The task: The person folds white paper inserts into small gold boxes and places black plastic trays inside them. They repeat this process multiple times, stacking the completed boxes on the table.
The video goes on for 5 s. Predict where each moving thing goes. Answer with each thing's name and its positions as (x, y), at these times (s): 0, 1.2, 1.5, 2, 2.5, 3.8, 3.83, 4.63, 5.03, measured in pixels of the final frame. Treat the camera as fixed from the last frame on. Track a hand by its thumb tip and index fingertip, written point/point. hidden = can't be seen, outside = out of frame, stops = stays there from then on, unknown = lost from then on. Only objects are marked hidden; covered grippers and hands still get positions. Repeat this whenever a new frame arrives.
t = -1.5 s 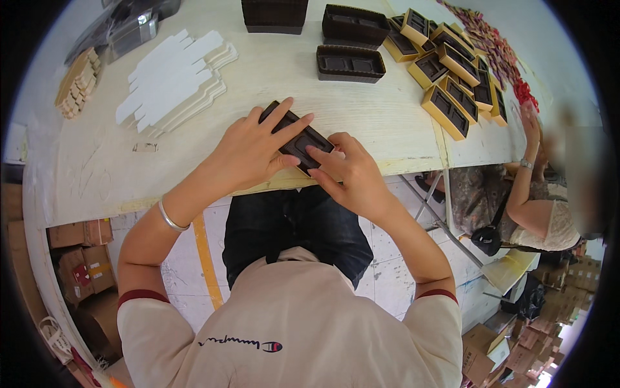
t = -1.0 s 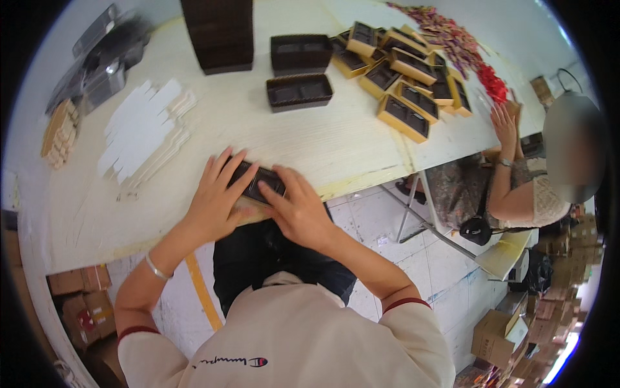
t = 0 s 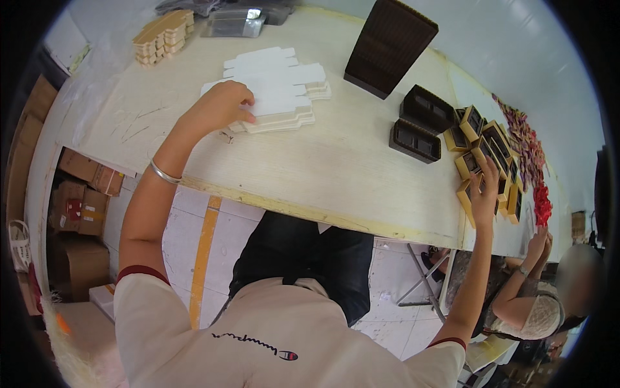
gold paper box: (264, 83) (349, 192) (350, 189) (343, 205) (350, 204) (359, 212) (359, 212) (365, 201) (368, 198)
left hand: (249, 116)/(249, 104) (325, 220)/(323, 214) (333, 204)/(324, 201) (316, 188)/(330, 151) (345, 185)/(352, 184) (319, 239)/(347, 211) (317, 238)/(346, 212) (344, 233)/(346, 224) (348, 226)/(358, 210)
right hand: (472, 174)/(479, 159) (343, 231)/(345, 222) (360, 222)/(365, 224) (333, 261)/(338, 232) (358, 218)/(360, 209) (345, 250)/(357, 229) (345, 250)/(357, 230) (359, 252)/(358, 226) (353, 233)/(365, 221)

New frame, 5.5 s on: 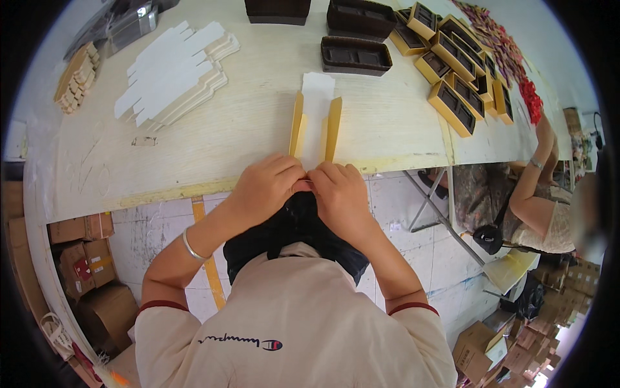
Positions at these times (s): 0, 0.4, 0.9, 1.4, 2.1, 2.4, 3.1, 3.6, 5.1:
gold paper box: (313, 141) (319, 134) (300, 144) (299, 132) (295, 128) (297, 128) (302, 134) (298, 132) (331, 141)
black plastic tray: (356, 54) (356, 54) (356, 54) (356, 54) (356, 54) (356, 54) (354, 53) (354, 22) (374, 128)
left hand: (307, 186)/(301, 176) (289, 165)/(291, 146) (287, 193)/(286, 169) (308, 173)/(301, 168) (300, 156)/(298, 136) (303, 170)/(299, 159) (280, 165)/(285, 137) (277, 162)/(266, 108) (295, 165)/(307, 119)
right hand: (310, 187)/(312, 179) (343, 158)/(346, 149) (336, 179)/(325, 160) (320, 182)/(311, 156) (315, 163)/(313, 148) (316, 170)/(309, 157) (367, 73)/(367, 64) (360, 44)/(364, 43) (368, 147)/(375, 116)

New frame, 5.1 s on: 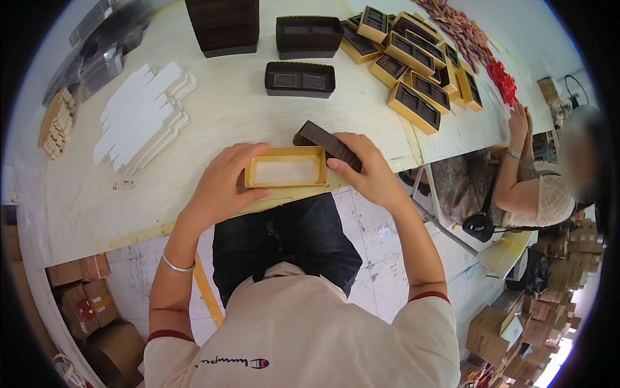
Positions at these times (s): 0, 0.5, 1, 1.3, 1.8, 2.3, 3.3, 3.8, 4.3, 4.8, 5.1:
gold paper box: (285, 168) (285, 181) (283, 182) (282, 185) (287, 175) (280, 168) (429, 54) (426, 48) stops
black plastic tray: (329, 146) (308, 178) (295, 175) (284, 180) (287, 171) (280, 163) (433, 49) (430, 43) stops
left hand: (263, 192)/(267, 147) (266, 204)/(271, 146) (261, 199)/(277, 151) (263, 196)/(281, 149) (279, 206)/(286, 139) (287, 190)/(286, 144) unknown
right hand: (330, 164)/(333, 132) (320, 198)/(309, 177) (314, 192)/(293, 163) (303, 202)/(280, 174) (317, 199)/(308, 182) (303, 205)/(300, 173) (435, 77)/(439, 60) (288, 99)/(275, 79) (226, 163)/(217, 150) (212, 161)/(206, 147) (215, 142)/(206, 119)

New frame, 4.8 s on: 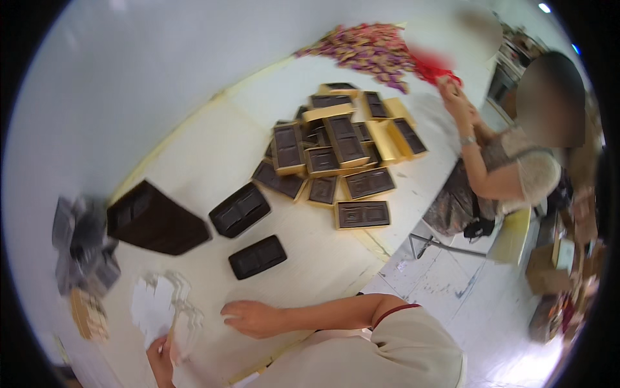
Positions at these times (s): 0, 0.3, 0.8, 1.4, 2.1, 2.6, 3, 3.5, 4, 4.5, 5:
gold paper box: (153, 312) (161, 312) (274, 319) (273, 326) (274, 339) (286, 328) (284, 330) (285, 327) (292, 323) (293, 310) (293, 312)
left hand: (167, 343)/(165, 338) (155, 344)/(151, 339) (263, 330)/(263, 324) (289, 345)/(281, 339) (274, 341)/(256, 327) (262, 315)/(268, 305) (270, 320)/(272, 319) (289, 337)/(280, 334) (302, 343)/(297, 333) (310, 330)/(304, 326) (313, 327)/(306, 323)
right hand: (238, 329)/(228, 324) (233, 320)/(218, 313) (302, 340)/(297, 332) (311, 330)/(303, 325) (287, 344)/(273, 337) (328, 324)/(315, 321) (309, 333)/(297, 332) (303, 324)/(302, 320) (316, 333)/(303, 324) (316, 325)/(317, 321) (326, 324)/(315, 322)

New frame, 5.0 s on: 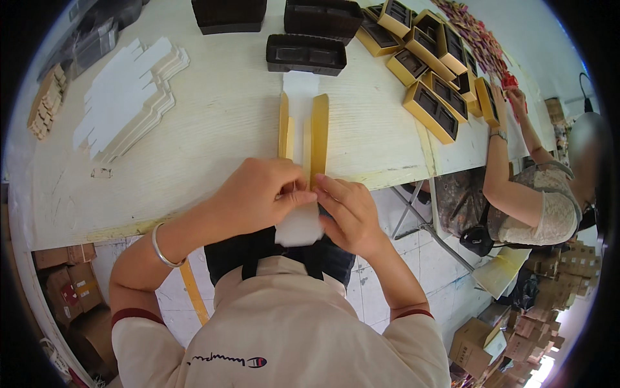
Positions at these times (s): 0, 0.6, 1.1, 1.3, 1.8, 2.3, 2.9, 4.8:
gold paper box: (302, 150) (302, 151) (296, 160) (302, 147) (280, 164) (271, 159) (266, 154) (265, 172)
black plastic tray: (306, 53) (306, 53) (306, 53) (306, 53) (306, 53) (306, 53) (306, 53) (277, 60)
left hand: (309, 197)/(298, 189) (300, 192)/(291, 190) (256, 196)/(263, 185) (263, 189)/(277, 159) (261, 224)/(271, 198) (277, 206)/(275, 203) (271, 193)/(269, 170) (276, 82)/(255, 19)
right hand: (318, 210)/(313, 192) (309, 203)/(308, 188) (336, 177)/(332, 159) (306, 196)/(308, 183) (315, 208)/(305, 195) (316, 215)/(301, 200) (293, 196)/(286, 181) (316, 57)/(317, 55)

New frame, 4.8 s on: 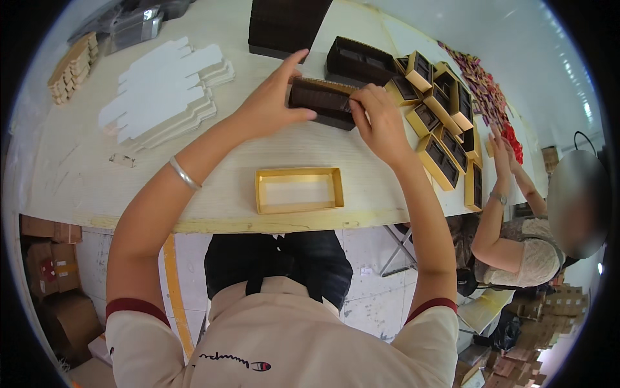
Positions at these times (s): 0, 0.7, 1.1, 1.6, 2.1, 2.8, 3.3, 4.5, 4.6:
gold paper box: (299, 190) (299, 190) (292, 193) (297, 195) (297, 188) (300, 188) (441, 86) hidden hidden
black plastic tray: (323, 98) (312, 174) (323, 186) (303, 185) (298, 184) (301, 182) (444, 83) hidden hidden
flat white paper box blank: (160, 87) (160, 87) (160, 87) (160, 87) (160, 87) (160, 87) (160, 87) (153, 89) (177, 112)
left hand: (314, 117)/(306, 54) (286, 206)/(294, 148) (277, 215)/(287, 165) (271, 204)/(303, 151) (282, 208)/(309, 157) (283, 216)/(296, 153) unknown
right hand: (353, 101)/(354, 100) (353, 175)/(343, 136) (359, 204)/(344, 176) (324, 220)/(318, 184) (326, 217)/(314, 190) (314, 220)/(309, 190) (419, 82)/(429, 67) (197, 113)/(188, 105) (231, 152)/(219, 142)

